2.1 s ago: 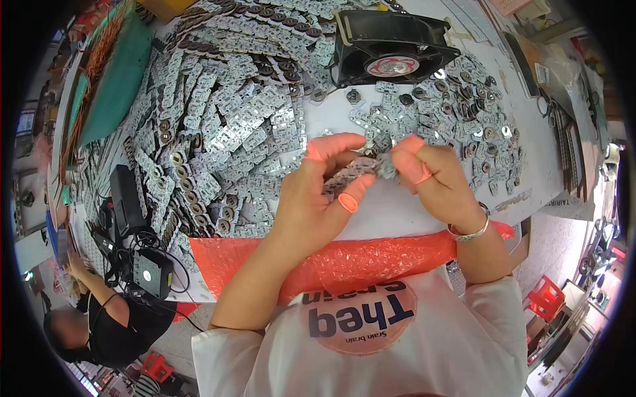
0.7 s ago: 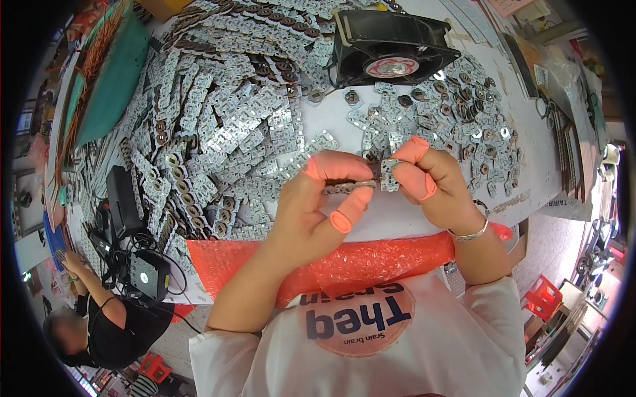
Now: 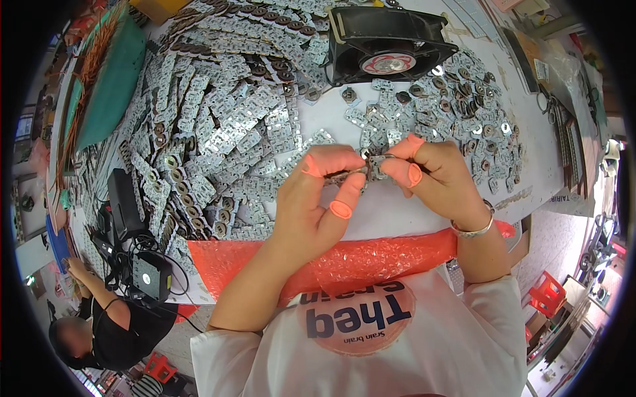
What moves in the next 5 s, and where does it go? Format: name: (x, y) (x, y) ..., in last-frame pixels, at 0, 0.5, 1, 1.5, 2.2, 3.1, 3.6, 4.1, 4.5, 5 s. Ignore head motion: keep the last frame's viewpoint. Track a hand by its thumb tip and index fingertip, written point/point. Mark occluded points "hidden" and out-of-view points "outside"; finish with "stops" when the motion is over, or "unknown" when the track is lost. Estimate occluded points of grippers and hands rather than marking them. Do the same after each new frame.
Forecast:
strip of small circuit boards: (351, 174) (355, 177) (352, 177) (358, 169) (363, 164) (369, 167) (366, 176) (378, 165) (382, 164) (375, 165)
left hand: (358, 182)/(356, 164) (366, 184)/(369, 164) (366, 187)/(357, 166) (355, 176)/(353, 162) (357, 175)/(358, 153) (368, 178)/(361, 152) (369, 184)/(362, 163) (360, 179)/(358, 162) (366, 180)/(367, 164) (366, 180)/(370, 154)
right hand: (391, 163)/(391, 168) (389, 179)/(382, 174) (395, 158)/(390, 166) (388, 163)/(386, 168) (392, 157)/(390, 164) (397, 162)/(390, 159) (397, 167)/(392, 169) (392, 163)/(390, 167) (394, 157)/(392, 162) (392, 165)/(385, 163)

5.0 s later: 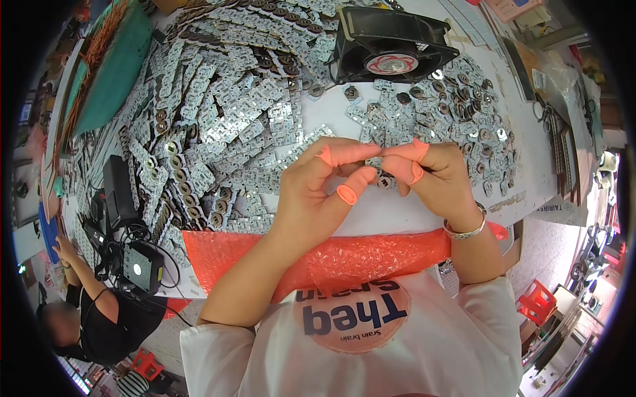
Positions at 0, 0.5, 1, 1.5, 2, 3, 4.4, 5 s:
strip of small circuit boards: (303, 147) (303, 147) (303, 147) (303, 147) hidden hidden (345, 106) (360, 135)
left hand: (365, 176)/(371, 151) (367, 177)/(374, 157) (377, 185)/(368, 162) (233, 320)/(334, 187) (208, 285)/(216, 161) (339, 170)/(345, 145) (342, 135)/(298, 88) (345, 167)/(345, 137)
right hand: (391, 162)/(384, 161) (387, 160)/(383, 168) (394, 149)/(388, 157) (414, 145)/(403, 148) (360, 185)/(363, 172) (377, 150)/(383, 154) (423, 103)/(418, 102) (392, 114)/(384, 115)

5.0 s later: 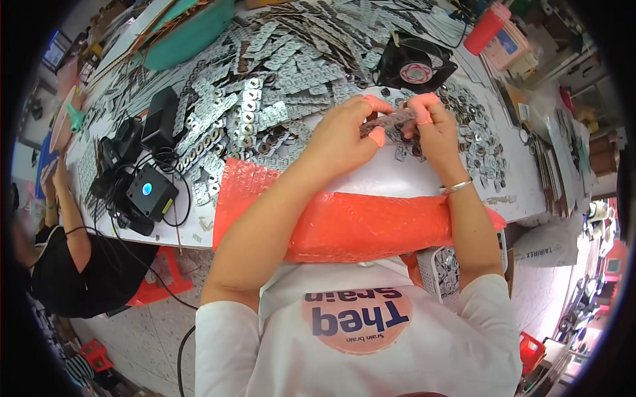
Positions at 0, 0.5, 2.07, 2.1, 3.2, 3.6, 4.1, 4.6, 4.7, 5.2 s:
strip of small circuit boards: (388, 121) (391, 123) (394, 138) (393, 139) (395, 137) (381, 146) (384, 145) (392, 133) (386, 130) (378, 118)
coin cell battery: hidden hidden hidden hidden (400, 137) (403, 151) hidden hidden hidden (401, 133)
left hand: (379, 132)/(382, 109) (386, 131)/(379, 122) (385, 151)/(385, 141) (383, 152)/(384, 139) (382, 145)/(387, 133) (387, 158)/(380, 148) (393, 155)/(390, 147) (386, 147)/(387, 131) (386, 144)/(387, 128) (383, 132)/(384, 116)
right hand: (413, 106)/(406, 108) (408, 116)/(404, 123) (403, 141)/(403, 145) (402, 141)/(402, 145) (408, 136)/(406, 140) (409, 150)/(404, 148) (411, 149)/(408, 155) (410, 136)/(408, 145) (411, 134)/(409, 143) (409, 133)/(405, 139)

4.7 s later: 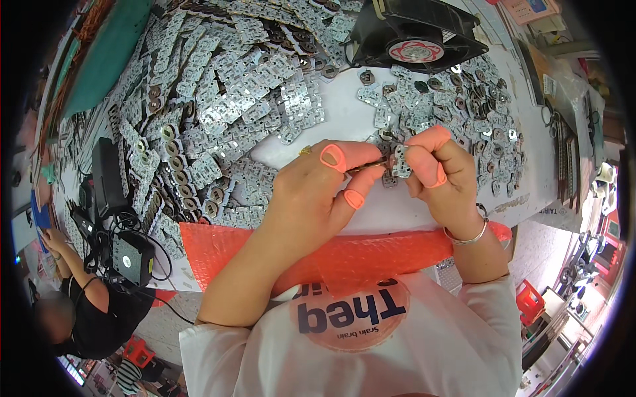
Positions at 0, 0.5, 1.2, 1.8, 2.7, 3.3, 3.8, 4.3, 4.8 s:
strip of small circuit boards: (369, 166) (354, 155) (359, 173) (381, 164) (384, 161) (378, 169) (373, 176) (384, 161) (369, 165)
coin cell battery: hidden (394, 150) (397, 166) hidden hidden (405, 146) hidden hidden hidden
left hand: (370, 172)/(371, 154) (365, 162)/(365, 141) (375, 182)/(366, 161) (371, 172)/(373, 158) (370, 173)/(375, 152) (370, 173)/(377, 149) (379, 179)/(375, 154) stops
right hand: (408, 158)/(405, 165) (406, 154)/(399, 158) (399, 175)/(394, 174) (399, 163)/(397, 166) (407, 154)/(402, 162) (415, 147)/(400, 141) (405, 173)/(404, 178) (405, 165)/(407, 173) (406, 153)/(403, 164)

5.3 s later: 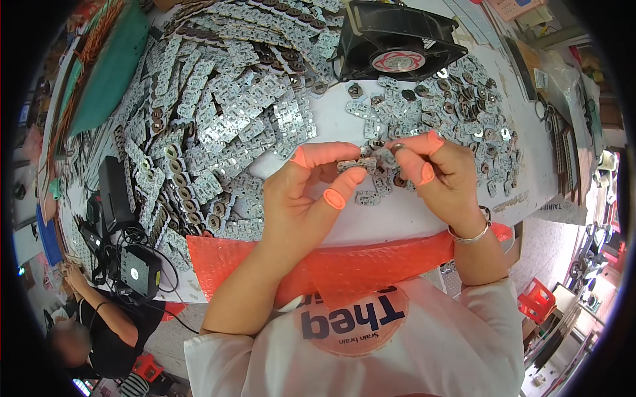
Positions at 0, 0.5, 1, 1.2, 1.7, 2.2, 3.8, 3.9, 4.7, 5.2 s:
strip of small circuit boards: (358, 165) (359, 166) (369, 172) (372, 174) (376, 171) (374, 173) (381, 184) (380, 182) hidden hidden
coin cell battery: (396, 148) (387, 152) hidden hidden hidden hidden hidden hidden (373, 213) (363, 170)
left hand: (353, 179)/(351, 156) (357, 180)/(352, 157) (363, 182)/(360, 158) (365, 181)/(356, 160) (362, 186)/(361, 165) (365, 184)/(365, 170) (369, 186)/(375, 163) (369, 186)/(373, 160) (264, 141)/(239, 90) (290, 219)/(295, 203)
right hand: (403, 155)/(394, 145) (394, 162)/(394, 148) (394, 173)/(387, 162) (392, 174)/(387, 165) (390, 165)/(388, 167) (390, 156)/(388, 165) (392, 174)/(390, 184) (392, 172)/(389, 182) (381, 211)/(369, 203) (369, 163)/(364, 169)

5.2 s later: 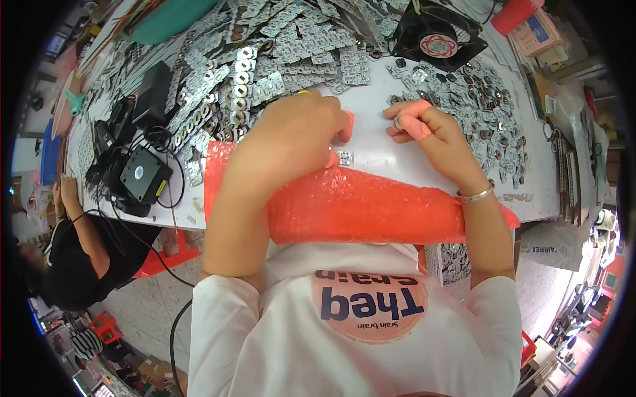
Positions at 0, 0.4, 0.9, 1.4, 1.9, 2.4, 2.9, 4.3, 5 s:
strip of small circuit boards: hidden hidden hidden (397, 104) (386, 96) (376, 100) (394, 122) (403, 120) (403, 121)
coin cell battery: (399, 123) (429, 102) hidden hidden hidden (428, 105) (419, 118) (423, 114) (420, 111)
left hand: (325, 152)/(334, 136) (371, 131)/(391, 105) (315, 117)/(319, 112) (378, 105)/(384, 88) (383, 106)/(385, 85) (381, 125)/(366, 52) (383, 127)/(390, 115) (392, 130)/(395, 112) (390, 126)/(397, 112)
right hand: (405, 116)/(399, 124) (432, 105)/(425, 101) (384, 151)/(380, 139) (415, 120)/(413, 112) (420, 112)/(411, 111) (437, 102)/(424, 106) (426, 115)/(417, 117) (422, 118)/(420, 127) (421, 116)/(419, 121)

